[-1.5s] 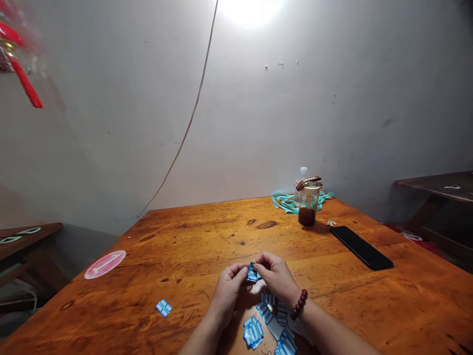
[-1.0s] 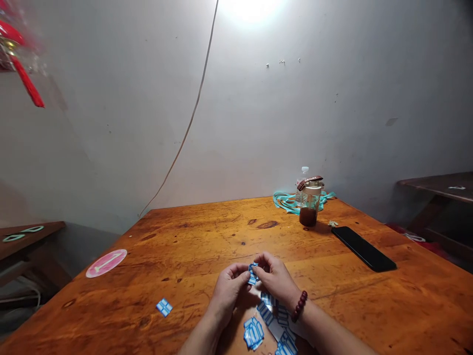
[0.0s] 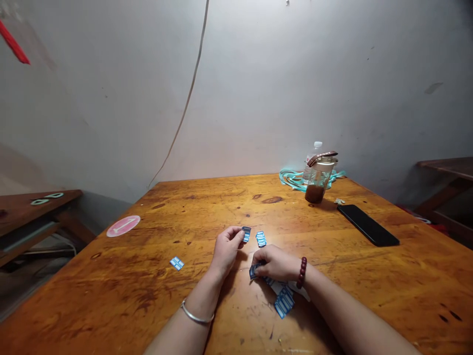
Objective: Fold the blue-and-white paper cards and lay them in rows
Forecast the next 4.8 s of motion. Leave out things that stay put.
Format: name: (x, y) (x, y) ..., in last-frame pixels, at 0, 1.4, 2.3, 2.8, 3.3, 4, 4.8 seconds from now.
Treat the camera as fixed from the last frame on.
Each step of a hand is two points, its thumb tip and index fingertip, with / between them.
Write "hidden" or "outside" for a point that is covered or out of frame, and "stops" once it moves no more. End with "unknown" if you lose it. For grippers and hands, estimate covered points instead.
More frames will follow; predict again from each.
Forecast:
stack of blue-and-white paper cards: (245, 235) (251, 238) (249, 236) (253, 238) stops
small bunch of blue-and-white cards: (253, 272) (260, 234) (257, 232) hidden hidden hidden hidden
right hand: (257, 275)/(253, 274) (254, 237)/(258, 239) (259, 231)/(256, 238) (256, 235)/(259, 237) (256, 233)/(260, 236) (258, 234)/(262, 235) (255, 235)/(255, 237)

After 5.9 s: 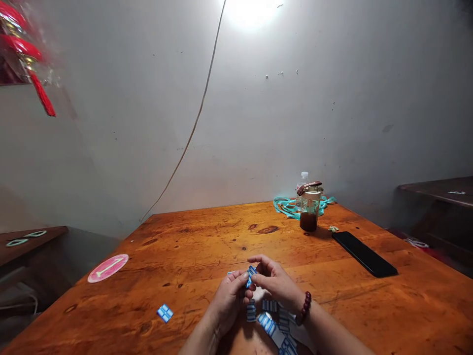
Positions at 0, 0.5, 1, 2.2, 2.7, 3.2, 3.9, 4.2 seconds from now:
stack of blue-and-white paper cards: (251, 277) (250, 276) (252, 274) (277, 270) hidden hidden hidden hidden
stack of blue-and-white paper cards: (258, 278) (258, 278) (258, 278) (258, 278) (258, 278) (254, 276) (246, 267) (245, 269)
left hand: (250, 273)/(252, 279) (250, 271)/(254, 275) (246, 272)/(253, 273) (238, 265)/(240, 264) (232, 262)/(233, 258) (234, 263)/(235, 261) (243, 267)/(243, 264) (248, 271)/(248, 272)
right hand: (250, 276)/(249, 266) (253, 270)/(253, 268) (257, 269)/(259, 272) (281, 263)/(278, 266) (262, 290)/(256, 265) (257, 284)/(255, 271) (252, 266)/(255, 268) (250, 270)/(253, 270)

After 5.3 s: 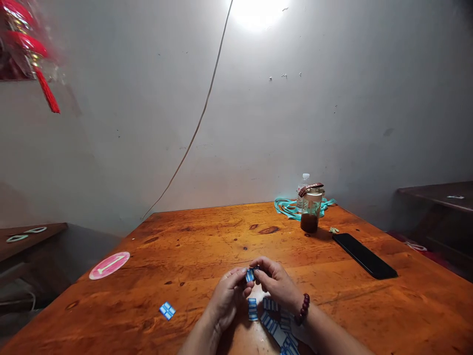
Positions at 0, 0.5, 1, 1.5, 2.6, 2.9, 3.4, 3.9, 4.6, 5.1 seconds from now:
stack of blue-and-white paper cards: (250, 275) (253, 272) (252, 272) (253, 272) (254, 275) (254, 274) (253, 272) (254, 276) (258, 285) (254, 274)
left hand: (247, 270)/(249, 272) (253, 271)/(256, 275) (254, 275)/(255, 279) (250, 276)/(249, 272) (253, 273)/(253, 277) (254, 273)/(253, 274) (255, 274)/(252, 273) (252, 280)/(251, 274) (257, 284)/(260, 289) (253, 274)/(253, 278)
right hand: (255, 271)/(251, 270) (258, 268)/(255, 265) (256, 271)/(252, 273) (260, 274)/(256, 267) (256, 272)/(255, 270) (256, 269)/(253, 268) (258, 273)/(262, 271) (260, 277)/(259, 270) (264, 284)/(262, 282) (255, 271)/(257, 274)

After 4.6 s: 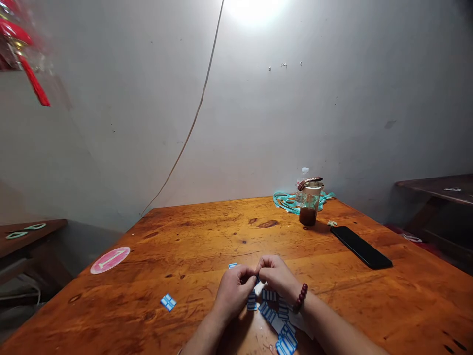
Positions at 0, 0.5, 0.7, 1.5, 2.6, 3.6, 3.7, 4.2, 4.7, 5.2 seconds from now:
stack of blue-and-white paper cards: (256, 277) (252, 266) stops
blue-and-white paper card: (252, 301) (252, 301) (252, 301) (252, 301) (252, 301) (252, 301) (252, 298) (250, 282) (252, 276) (256, 282)
blue-and-white paper card: (270, 295) (270, 295) (270, 295) (270, 295) (270, 295) (270, 295) (269, 294) (264, 289) (258, 278) (258, 285)
left hand: (255, 276)/(258, 280) (252, 266)/(252, 270) (253, 267)/(253, 271) (231, 253)/(229, 249) (233, 254)/(232, 251) (253, 287)/(255, 289) (252, 298)/(254, 293) (253, 283)/(256, 287) (260, 280)/(263, 281) (257, 285)/(263, 262)
right hand: (262, 276)/(260, 274) (253, 264)/(255, 266) (254, 264)/(256, 266) (262, 262)/(259, 263) (260, 256)/(257, 250) (275, 275)/(272, 276) (273, 288)/(269, 284) (270, 289)/(271, 289) (258, 277)/(262, 278) (260, 281)/(263, 281)

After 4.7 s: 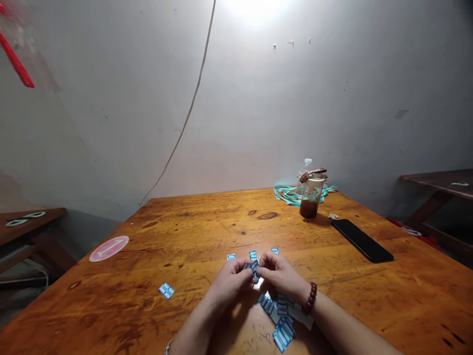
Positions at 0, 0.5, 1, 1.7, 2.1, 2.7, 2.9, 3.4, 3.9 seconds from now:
blue-and-white paper card: (250, 268) (254, 274) (249, 287) (251, 300) (249, 297) (249, 300) (250, 302) (246, 278) (253, 274)
blue-and-white paper card: (256, 270) (256, 277) (258, 261) (265, 260) (262, 263) (261, 267) (262, 268) (258, 275) (255, 274)
left hand: (258, 273)/(261, 273) (255, 278)/(262, 255) (258, 262)/(255, 269) (251, 305)/(250, 293) (248, 306)/(250, 295) (250, 307)/(252, 296) (251, 309)/(252, 298) (248, 267)/(248, 269) (255, 262)/(253, 263)
right hand: (256, 270)/(260, 270) (257, 274)/(261, 274) (257, 266)/(260, 269) (264, 261)/(268, 264) (261, 261)/(266, 267) (260, 264)/(265, 269) (260, 263)/(267, 269) (256, 270)/(262, 272) (254, 267)/(261, 270)

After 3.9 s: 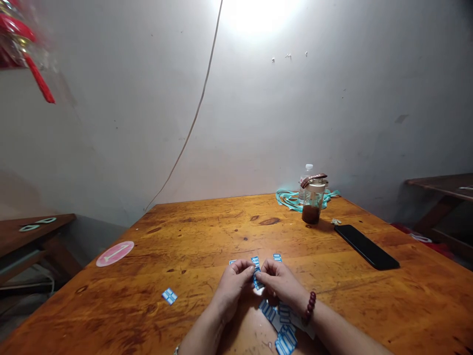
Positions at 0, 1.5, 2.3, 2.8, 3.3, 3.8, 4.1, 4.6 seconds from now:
blue-and-white paper card: (256, 279) (259, 276) (251, 268) (252, 271) (255, 268) (258, 269) (251, 264) (253, 268)
blue-and-white paper card: hidden (270, 290) (274, 295) (272, 290) (265, 266) hidden hidden hidden
blue-and-white paper card: hidden hidden hidden hidden (271, 302) (271, 302) (271, 302) (267, 293)
right hand: (256, 272)/(264, 275) (265, 277)/(263, 270) (277, 310)/(270, 294) (279, 294)/(271, 286) (266, 267)/(271, 271) (261, 263)/(261, 281) (267, 279)/(266, 280) (274, 287)/(272, 288)

